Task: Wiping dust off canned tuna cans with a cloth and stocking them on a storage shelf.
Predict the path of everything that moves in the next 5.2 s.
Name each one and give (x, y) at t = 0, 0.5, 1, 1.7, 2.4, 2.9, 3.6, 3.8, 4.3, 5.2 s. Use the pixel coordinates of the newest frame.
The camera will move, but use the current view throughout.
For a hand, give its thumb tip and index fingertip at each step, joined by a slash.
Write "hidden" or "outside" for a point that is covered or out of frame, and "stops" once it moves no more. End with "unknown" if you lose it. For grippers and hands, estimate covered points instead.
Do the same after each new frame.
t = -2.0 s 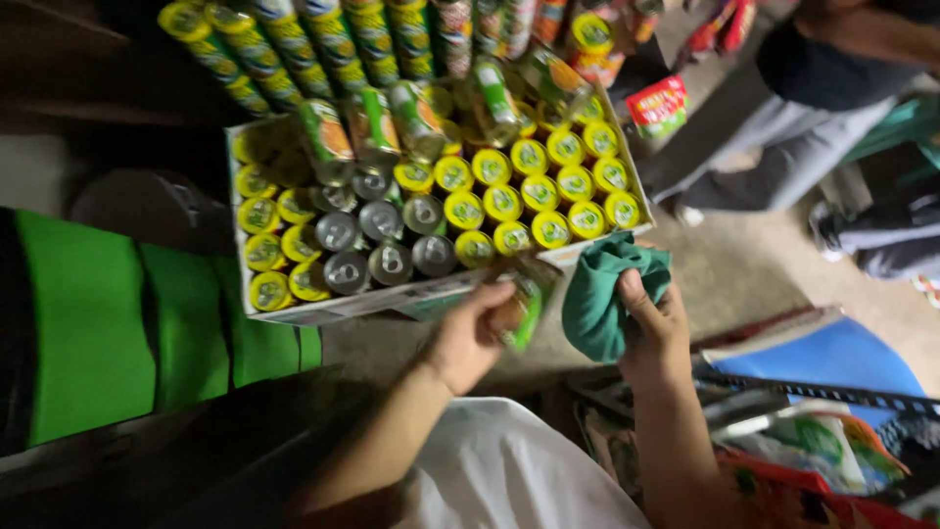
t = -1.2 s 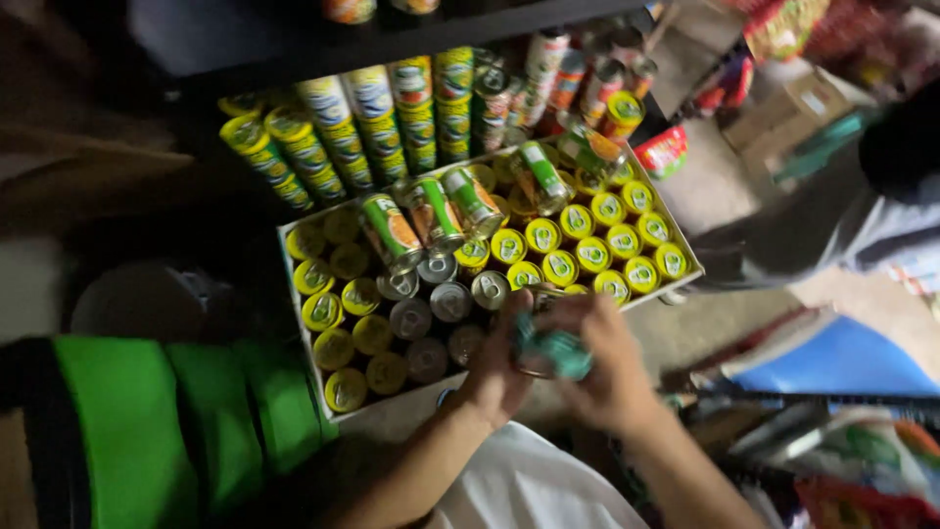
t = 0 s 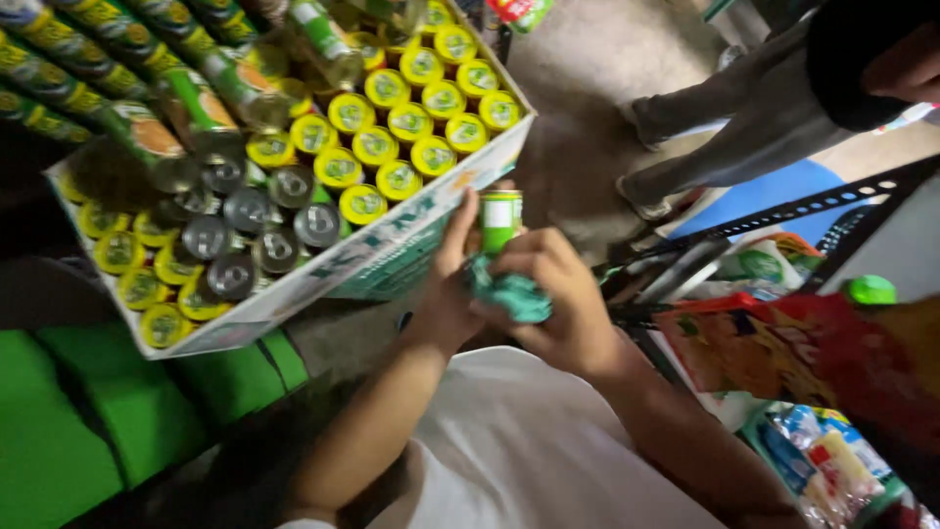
teal cloth: (510, 292) (531, 328) (548, 271) (458, 276) (553, 253) (557, 296) (549, 300) (529, 313) (517, 287) (555, 286)
green Fresca tuna can: (501, 225) (508, 259) (515, 273) (475, 233) (488, 277) (498, 262) (475, 277) (467, 257) (476, 268) (506, 293)
left hand: (467, 205)/(509, 222) (477, 245)/(519, 243) (508, 255)/(524, 232) (451, 207)/(491, 220) (467, 231)/(502, 248) (488, 262)/(512, 253) (473, 287)/(474, 259) (470, 270)/(460, 236) (491, 289)/(502, 234) (508, 311)/(519, 266)
right hand: (499, 293)/(511, 252) (533, 340)/(528, 303) (532, 294)/(539, 249) (455, 280)/(463, 238) (539, 244)/(559, 221) (533, 302)/(555, 274) (518, 305)/(538, 288) (508, 306)/(524, 283) (499, 294)/(510, 259) (542, 302)/(539, 279)

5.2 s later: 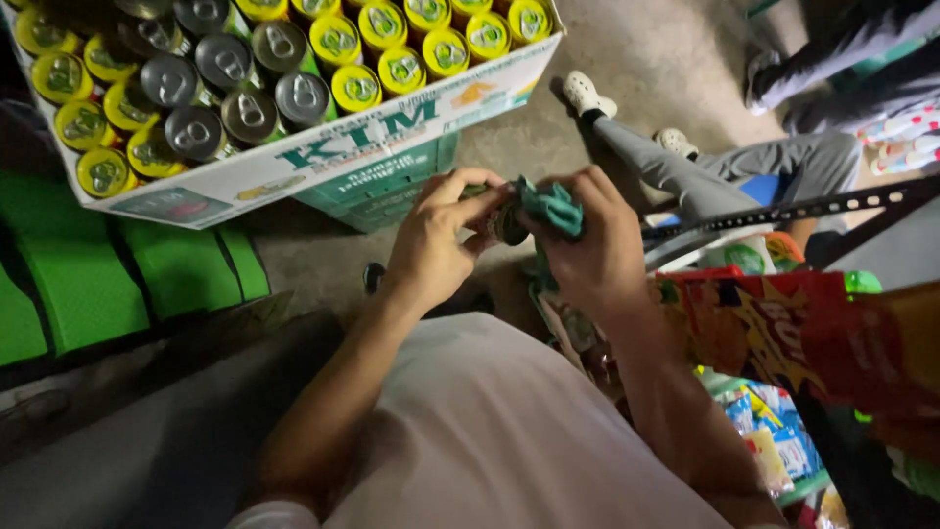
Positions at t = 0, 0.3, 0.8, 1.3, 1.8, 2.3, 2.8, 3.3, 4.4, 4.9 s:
teal cloth: (549, 217) (539, 219) (531, 136) (363, 37) outside outside outside outside outside outside
green Fresca tuna can: (495, 216) (482, 208) (371, 117) outside outside outside outside outside outside outside
left hand: (493, 238)/(516, 187) (473, 229)/(499, 181) (381, 143)/(363, 58) (207, 9)/outside outside outside outside outside outside outside
right hand: (531, 232)/(534, 204) (523, 239)/(518, 204) (516, 123)/(523, 91) (318, 23)/outside outside outside outside outside outside outside

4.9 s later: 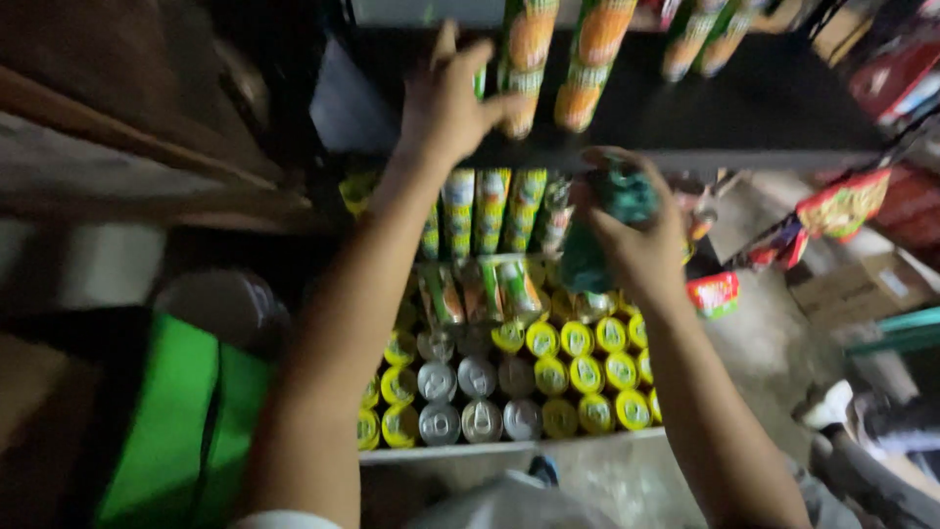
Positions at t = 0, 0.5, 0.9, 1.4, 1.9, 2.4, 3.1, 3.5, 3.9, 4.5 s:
teal cloth: (609, 217) (746, 368) (733, 421) (712, 438) outside outside outside outside (770, 507) (754, 329)
green Fresca tuna can: (479, 292) (479, 292) (479, 292) (550, 372) outside outside outside outside (659, 475) (692, 338)
right hand: (573, 197)/(594, 155) (765, 332)/(750, 336) (732, 404)/(733, 396) (734, 431)/(746, 416) outside outside outside outside (765, 494)/(783, 485) (773, 318)/(788, 313)

